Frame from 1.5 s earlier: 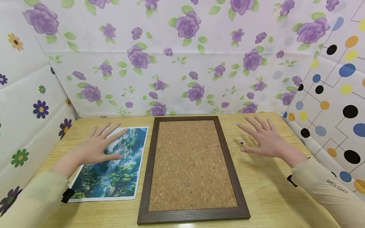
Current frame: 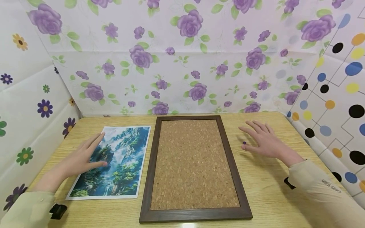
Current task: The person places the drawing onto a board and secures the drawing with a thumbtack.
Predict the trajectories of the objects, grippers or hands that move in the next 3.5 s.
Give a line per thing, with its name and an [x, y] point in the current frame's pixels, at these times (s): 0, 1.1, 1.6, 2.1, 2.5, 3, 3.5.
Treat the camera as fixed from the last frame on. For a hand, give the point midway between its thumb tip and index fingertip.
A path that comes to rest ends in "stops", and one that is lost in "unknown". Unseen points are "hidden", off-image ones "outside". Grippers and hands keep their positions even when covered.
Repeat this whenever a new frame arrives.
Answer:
left hand: [106, 147] [99, 153] [97, 154] [94, 157] [94, 158] [92, 159] [87, 159]

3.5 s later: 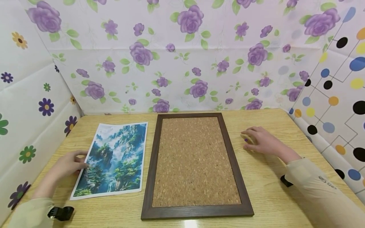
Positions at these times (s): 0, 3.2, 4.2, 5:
landscape drawing: [113, 158] hidden [162, 128] [181, 143]

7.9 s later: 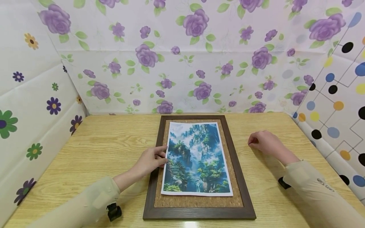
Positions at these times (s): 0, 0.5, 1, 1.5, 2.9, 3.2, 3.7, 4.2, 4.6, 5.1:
right hand: [246, 145] [246, 145] [245, 141] [239, 134] [210, 119] [204, 118] [196, 119] [192, 122] stops

